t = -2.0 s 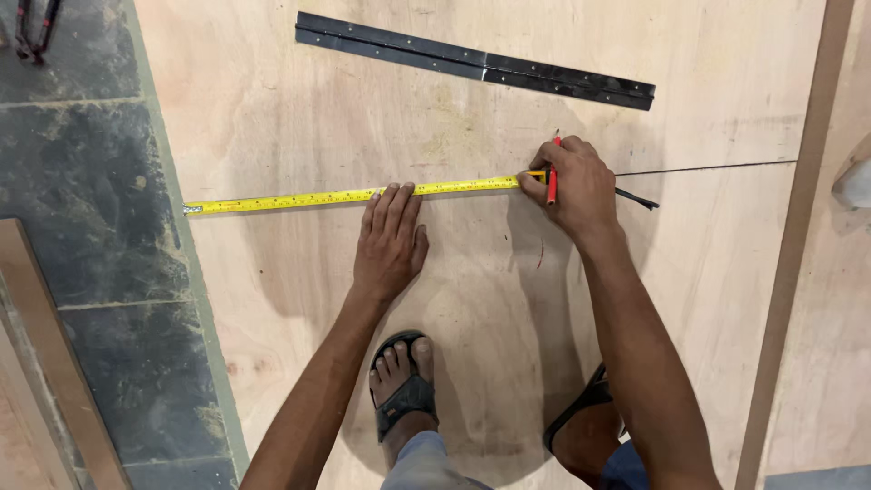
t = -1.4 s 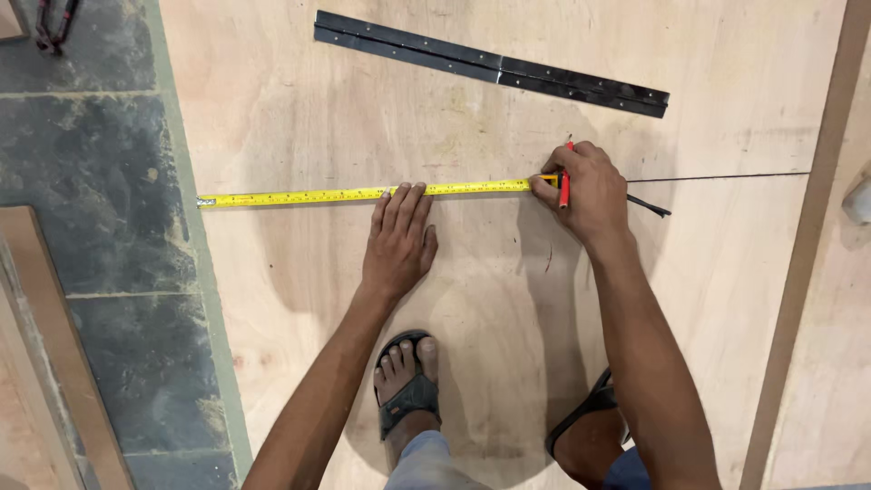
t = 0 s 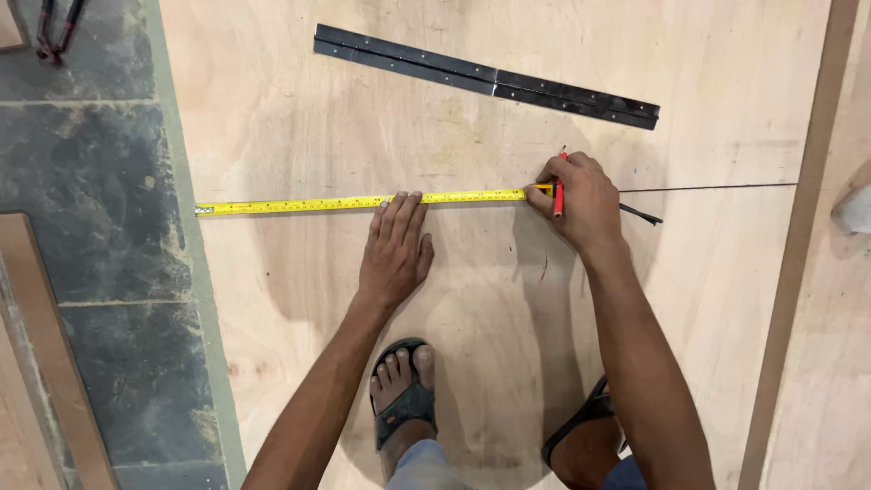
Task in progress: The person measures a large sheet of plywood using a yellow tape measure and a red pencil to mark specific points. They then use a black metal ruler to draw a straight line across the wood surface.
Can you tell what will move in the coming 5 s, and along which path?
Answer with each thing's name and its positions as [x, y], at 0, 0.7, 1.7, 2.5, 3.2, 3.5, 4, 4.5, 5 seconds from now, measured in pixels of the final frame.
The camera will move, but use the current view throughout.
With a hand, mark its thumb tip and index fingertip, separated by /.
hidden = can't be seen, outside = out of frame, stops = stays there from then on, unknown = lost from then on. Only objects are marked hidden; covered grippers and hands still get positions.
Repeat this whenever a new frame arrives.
left hand: [427, 236]/[422, 202] [427, 237]/[422, 202] [428, 237]/[423, 202] [429, 237]/[424, 203] [429, 237]/[424, 204] [430, 238]/[429, 205] [510, 239]/[513, 198] [525, 240]/[520, 202] [468, 242]/[463, 202]

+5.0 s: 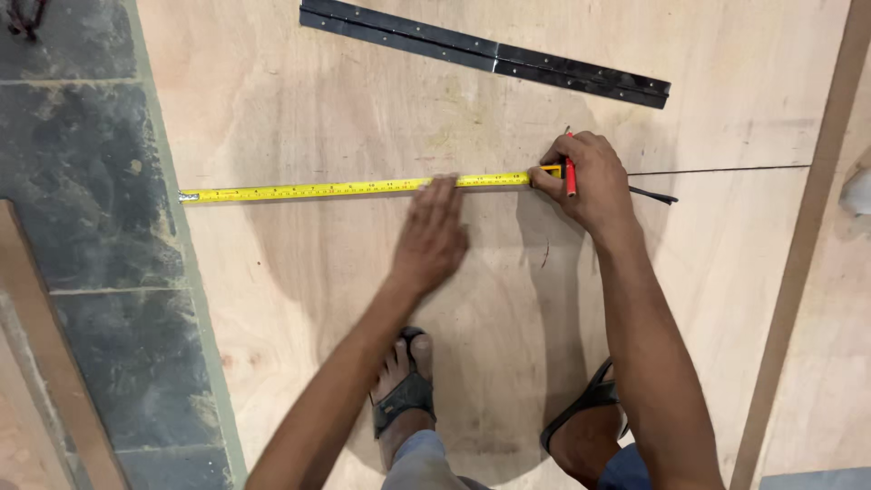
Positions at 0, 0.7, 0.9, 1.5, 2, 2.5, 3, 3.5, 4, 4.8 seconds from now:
yellow tape measure: [555, 171] [571, 180] [571, 177] [606, 178] [602, 174] [600, 166] stops
red pencil: [570, 163] [515, 171] [521, 167] [550, 173] [544, 167] [548, 154] stops
left hand: [465, 228]/[459, 186] [450, 225]/[449, 187] [446, 225]/[449, 185] [448, 222]/[449, 184] [429, 221]/[429, 185] [371, 215]/[370, 182] stops
right hand: [531, 176]/[548, 168] [502, 170]/[489, 151] [506, 156]/[493, 149] [529, 166]/[521, 154] [523, 163]/[509, 155] [526, 151]/[512, 148] [522, 152]/[510, 147] [518, 150]/[512, 144] stops

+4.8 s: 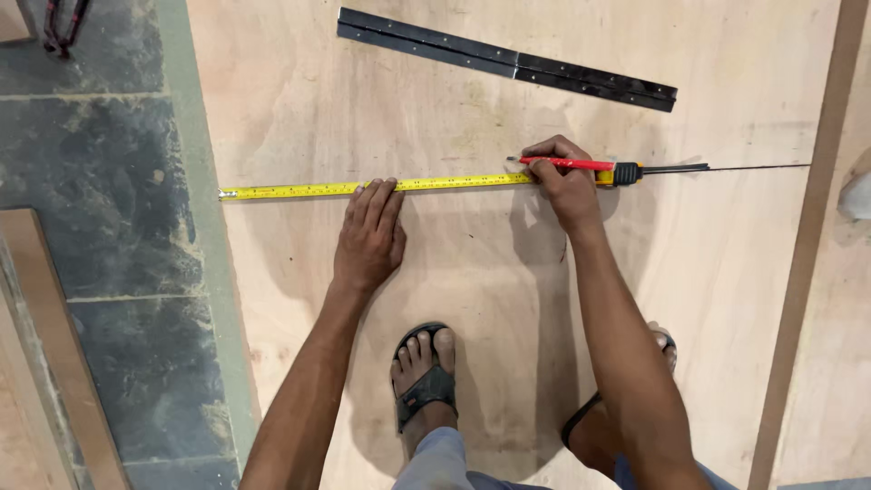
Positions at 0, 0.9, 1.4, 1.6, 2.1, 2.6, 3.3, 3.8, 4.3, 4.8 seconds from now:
right hand: [534, 162]/[527, 158] [530, 165]/[523, 160] [524, 165]/[517, 161] [527, 164]/[521, 160] [522, 163]/[517, 158] [524, 165]/[518, 160] [529, 162]/[520, 157] [530, 160]/[521, 156] [531, 162]/[521, 158] [544, 156]/[541, 143]

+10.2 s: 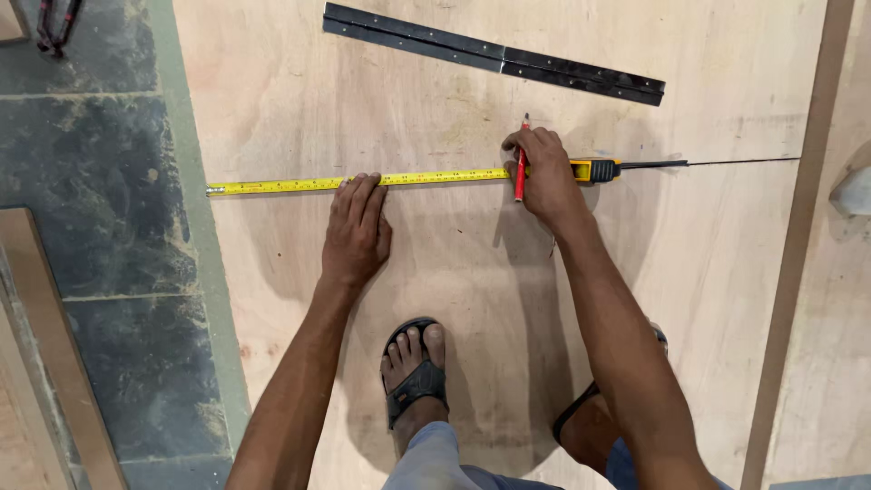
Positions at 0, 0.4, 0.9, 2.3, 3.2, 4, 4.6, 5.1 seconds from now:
yellow tape measure: [595, 170] [595, 171] [594, 171] [540, 185] [458, 236] [451, 247] stops
red pencil: [521, 159] [521, 160] [521, 161] [554, 185] [474, 233] [611, 146] [720, 169] [718, 169]
long black metal hinge strip (ruler): [495, 59] [495, 59] [495, 59] [495, 59] [495, 59] [529, 126] [640, 153] [640, 154]
left hand: [378, 214]/[380, 185] [378, 215]/[380, 185] [379, 215]/[381, 184] [385, 219]/[384, 183] [420, 218]/[422, 183] [469, 132]/[471, 116] [578, 170]/[595, 151] [592, 166]/[603, 145]
right hand: [509, 164]/[508, 146] [509, 165]/[509, 147] [509, 165]/[510, 148] [519, 190]/[538, 168] [451, 242]/[466, 211] [598, 138]/[604, 126] [710, 162]/[711, 149] [708, 161]/[710, 150]

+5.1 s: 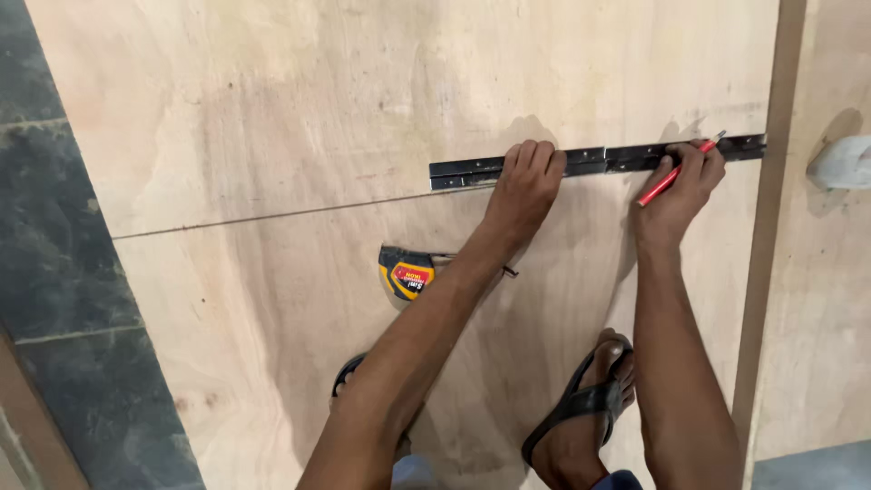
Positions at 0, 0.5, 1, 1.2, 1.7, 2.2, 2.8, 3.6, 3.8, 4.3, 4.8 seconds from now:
left hand: [548, 177]/[558, 155] [549, 179]/[558, 156] [552, 181]/[564, 159] [558, 185]/[569, 161] [554, 186]/[567, 165] stops

